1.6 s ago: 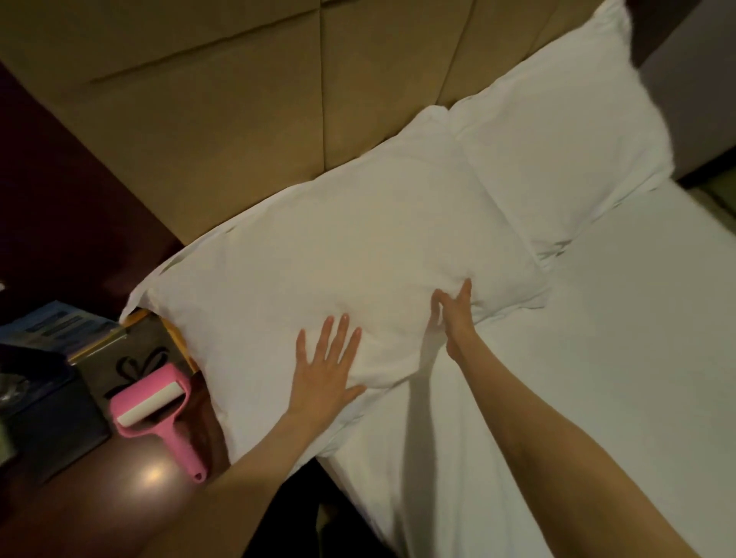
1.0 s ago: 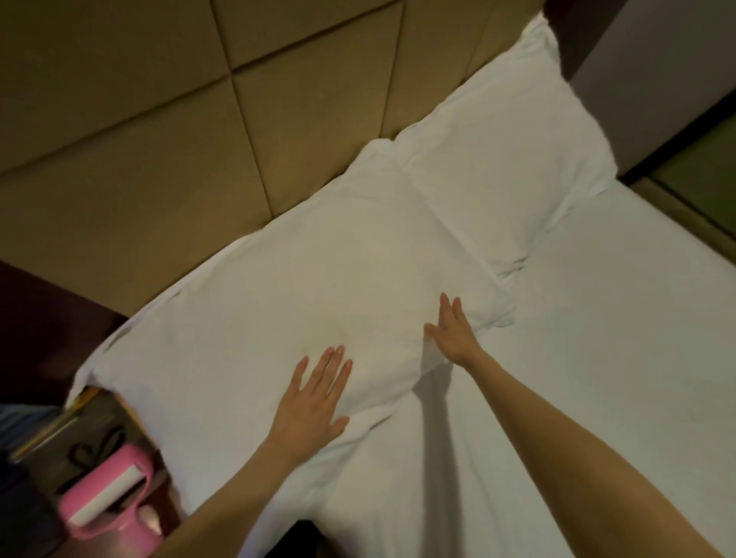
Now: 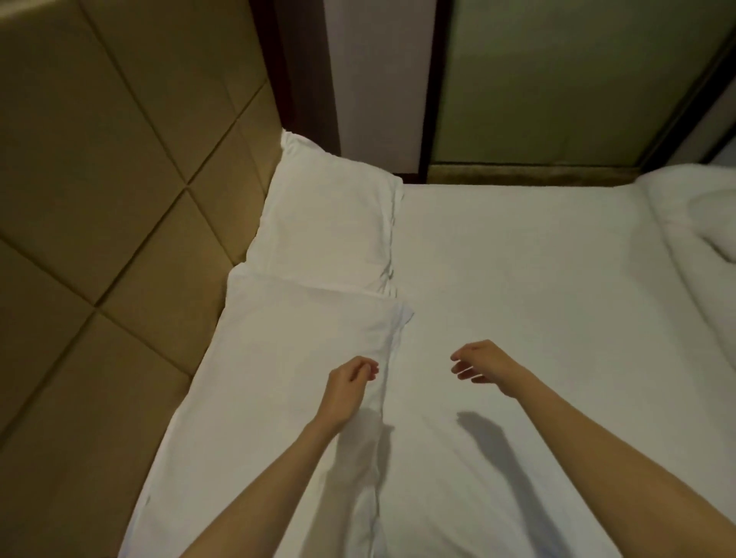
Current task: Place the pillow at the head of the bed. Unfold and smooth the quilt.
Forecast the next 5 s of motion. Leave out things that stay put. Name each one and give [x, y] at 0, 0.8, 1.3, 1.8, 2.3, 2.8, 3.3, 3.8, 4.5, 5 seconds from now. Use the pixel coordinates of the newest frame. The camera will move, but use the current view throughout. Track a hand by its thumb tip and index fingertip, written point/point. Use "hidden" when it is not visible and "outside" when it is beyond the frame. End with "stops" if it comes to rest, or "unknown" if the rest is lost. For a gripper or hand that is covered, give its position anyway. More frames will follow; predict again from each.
white quilt: [701, 247] [701, 247] [701, 247] [701, 247] [701, 247] [701, 247] [701, 247] outside outside outside
left hand: [365, 370]/[378, 373] [556, 403]/[566, 408] [721, 427]/[731, 433] outside outside outside outside outside outside outside
right hand: [458, 357]/[453, 364] [683, 413]/[671, 414] outside outside outside outside outside outside outside outside

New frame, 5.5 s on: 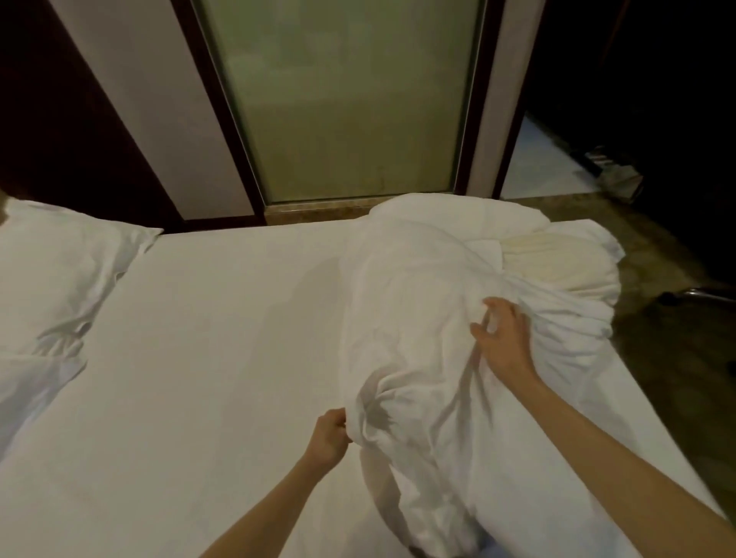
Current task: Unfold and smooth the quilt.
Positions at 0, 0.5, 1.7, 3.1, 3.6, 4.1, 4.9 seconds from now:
white quilt: [483, 362] [469, 350] [434, 359] [480, 402] [468, 392] [455, 382] [477, 381]
left hand: [354, 438]/[366, 435] [325, 386]/[325, 376] [199, 377]/[202, 386] [532, 377]/[502, 357] unknown
right hand: [474, 327]/[484, 305] [412, 336]/[413, 326] [416, 388]/[440, 347] unknown

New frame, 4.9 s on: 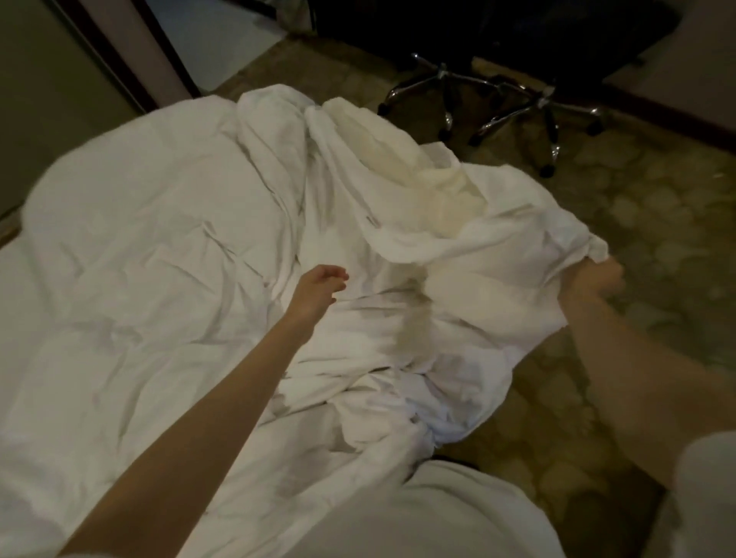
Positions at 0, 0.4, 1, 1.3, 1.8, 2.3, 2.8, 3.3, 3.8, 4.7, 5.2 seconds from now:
white quilt: [252, 313] [261, 304] [250, 339] [250, 339] [250, 339] [224, 347] [148, 420] [126, 441] [171, 354] [171, 354] [186, 331]
left hand: [339, 282]/[345, 273] [335, 301]/[342, 294] [190, 384]/[196, 373] [117, 493]/[119, 476] outside outside outside outside outside [83, 445]/[42, 437] [35, 463]/[40, 465]

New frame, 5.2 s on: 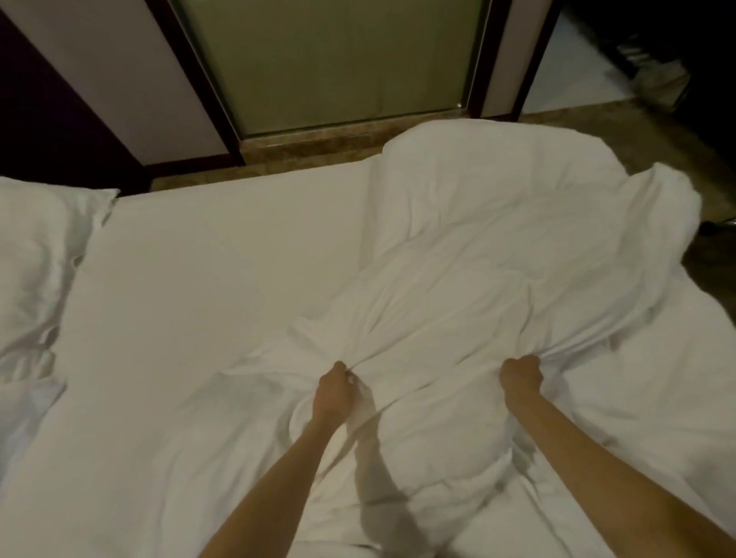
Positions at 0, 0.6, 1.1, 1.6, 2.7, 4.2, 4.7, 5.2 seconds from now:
white quilt: [477, 345] [427, 345] [300, 405] [328, 397] [328, 397] [293, 389] [242, 385] outside
left hand: [345, 376]/[347, 381] [112, 380]/[110, 391] outside outside outside outside unknown
right hand: [522, 369]/[529, 371] [358, 308]/[368, 289] [30, 508]/[0, 488] [150, 521]/[146, 529] outside outside outside outside

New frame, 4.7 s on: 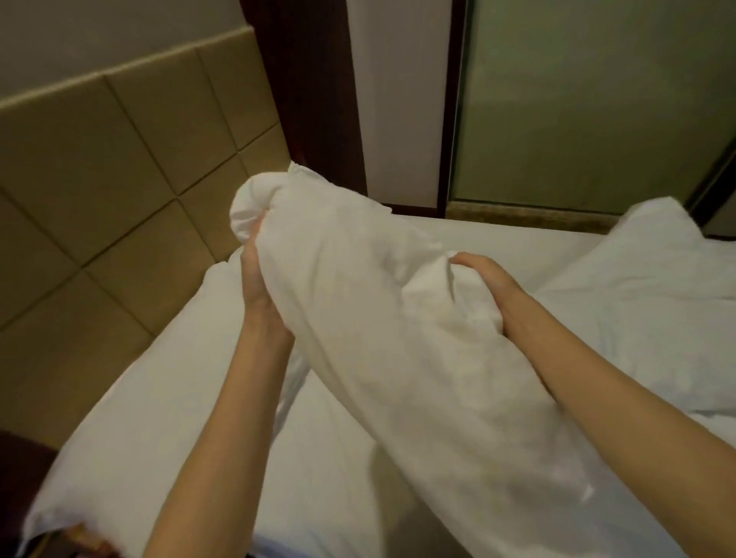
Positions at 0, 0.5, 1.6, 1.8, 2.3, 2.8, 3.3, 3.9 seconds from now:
white quilt: [506, 368] [343, 353] [552, 388] [552, 388] [552, 388] [552, 388] [563, 370] [543, 345]
right hand: [445, 260]/[435, 268] [208, 303]/[200, 304] [289, 374]/[287, 377] [366, 366]/[362, 367] [522, 359]/[518, 360] [525, 337]/[538, 336] [496, 347]/[513, 337] [510, 307]/[540, 287]

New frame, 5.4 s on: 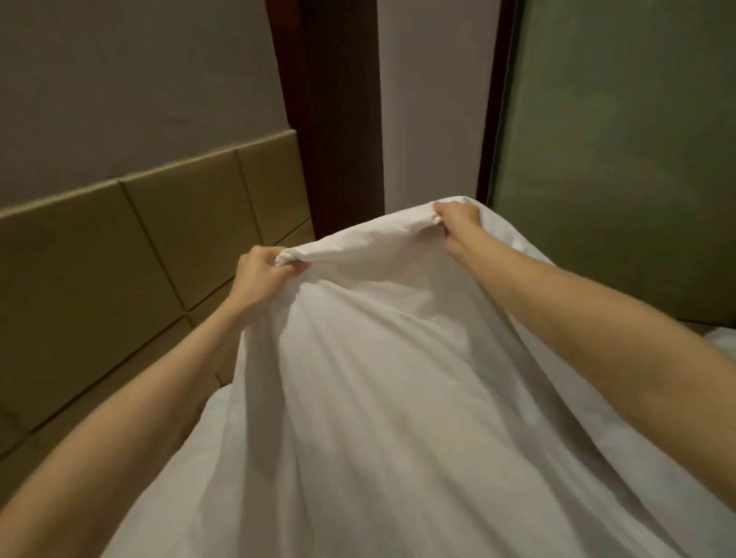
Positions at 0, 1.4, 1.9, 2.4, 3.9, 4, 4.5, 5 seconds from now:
white quilt: [437, 397] [406, 507] [406, 507] outside outside stops
left hand: [305, 261]/[310, 264] [262, 396]/[274, 389] outside outside outside outside outside outside
right hand: [433, 210]/[432, 210] [382, 367]/[380, 370] outside outside outside outside outside outside

